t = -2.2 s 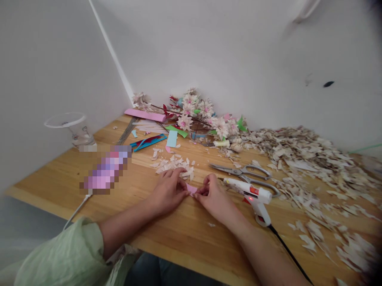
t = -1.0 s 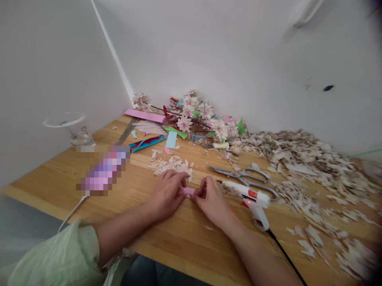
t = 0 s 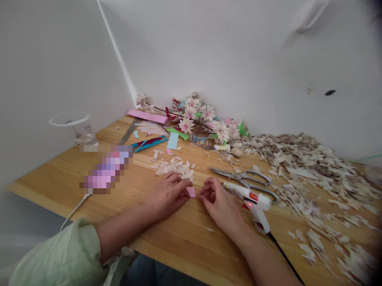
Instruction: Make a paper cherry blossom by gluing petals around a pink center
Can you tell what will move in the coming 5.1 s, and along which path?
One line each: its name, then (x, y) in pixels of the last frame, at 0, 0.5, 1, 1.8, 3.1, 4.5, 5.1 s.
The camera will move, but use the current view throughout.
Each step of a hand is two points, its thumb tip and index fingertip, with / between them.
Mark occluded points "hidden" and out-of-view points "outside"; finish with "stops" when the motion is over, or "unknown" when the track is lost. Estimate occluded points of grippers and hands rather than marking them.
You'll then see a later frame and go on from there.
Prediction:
left hand: (187, 196)/(192, 188) (185, 195)/(188, 189) (184, 193)/(187, 185) (184, 191)/(185, 178) (180, 197)/(189, 184) (184, 193)/(187, 177) (186, 191)/(187, 173)
right hand: (203, 195)/(204, 186) (198, 196)/(193, 193) (197, 198)/(194, 195) (197, 192)/(202, 185) (197, 193)/(194, 186) (195, 194)/(202, 186) (197, 193)/(199, 188)

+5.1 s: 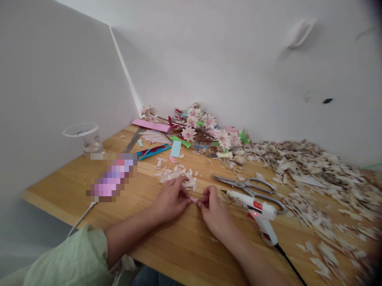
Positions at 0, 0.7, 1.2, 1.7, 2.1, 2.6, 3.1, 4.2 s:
small pink paper strip: (194, 200) (193, 199) (194, 193) (196, 186) (197, 189) (196, 195) stops
left hand: (190, 200)/(191, 181) (189, 198)/(192, 181) (189, 188)/(186, 180) (200, 191)/(190, 180) (201, 197)/(192, 183) (200, 205)/(200, 189) (201, 203)/(199, 186) (202, 202)/(197, 186)
right hand: (201, 202)/(203, 196) (202, 201)/(199, 191) (204, 199)/(198, 193) (204, 193)/(211, 189) (197, 199)/(207, 191) (198, 211)/(199, 199) (196, 210)/(204, 201) (195, 208)/(198, 195)

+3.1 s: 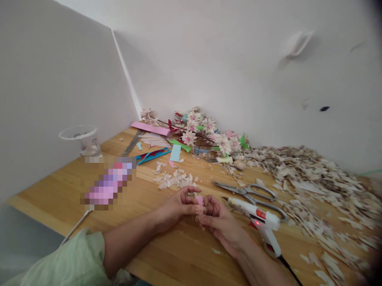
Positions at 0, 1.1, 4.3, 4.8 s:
left hand: (203, 211)/(200, 192) (203, 210)/(198, 193) (129, 201)/(126, 177) (129, 213)/(128, 189)
right hand: (197, 219)/(205, 209) (196, 217)/(199, 202) unknown

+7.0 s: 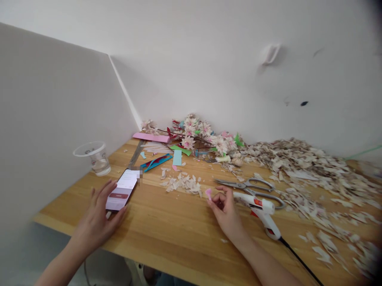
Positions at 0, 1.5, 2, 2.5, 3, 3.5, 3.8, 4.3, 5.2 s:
small pink paper strip: (209, 194) (211, 193) (211, 194) (206, 195) (208, 191) (204, 188) (203, 189) (194, 177) (194, 183)
left hand: (123, 205)/(119, 184) (125, 200)/(126, 173) (128, 208)/(130, 180) (187, 204)/(186, 189) (216, 197)/(214, 201) (213, 193)/(209, 195) (211, 194)/(205, 196) (202, 180)/(197, 186) (209, 187)/(201, 192)

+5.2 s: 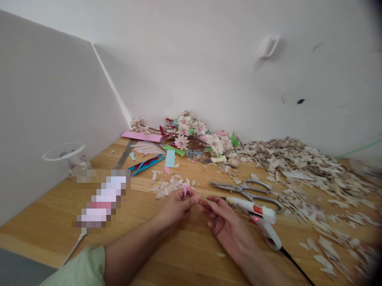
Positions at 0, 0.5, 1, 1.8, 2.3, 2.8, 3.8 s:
left hand: (203, 194)/(195, 199) (201, 191)/(196, 197) (204, 198)/(196, 201) (198, 201)/(198, 204) (198, 194)/(198, 196) (201, 195)/(195, 200) (202, 194)/(195, 200)
right hand: (210, 203)/(209, 198) (213, 203)/(211, 196) (214, 203)/(211, 196) (217, 211)/(208, 191) (220, 207)/(212, 190) (214, 210)/(206, 192) (217, 206)/(209, 189)

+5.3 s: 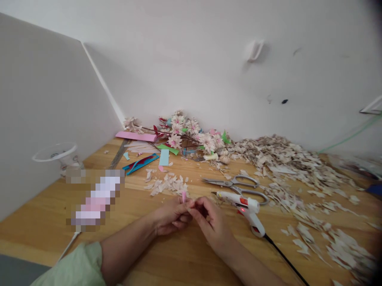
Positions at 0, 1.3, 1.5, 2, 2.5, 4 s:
small pink paper strip: (184, 195) (182, 193) (172, 185) (175, 181) (180, 181) (159, 168)
small pile of pale paper petals: (168, 184) (168, 184) (168, 184) (168, 184) (168, 184) (178, 191)
left hand: (196, 201)/(190, 210) (195, 198)/(188, 202) (187, 187)/(179, 194) (186, 188)/(183, 184) (187, 185)/(190, 190) (164, 166)/(166, 173)
right hand: (191, 209)/(190, 210) (251, 285)/outside (260, 273)/outside (239, 215)/(244, 204) (234, 205)/(234, 202) (183, 202)/(179, 183)

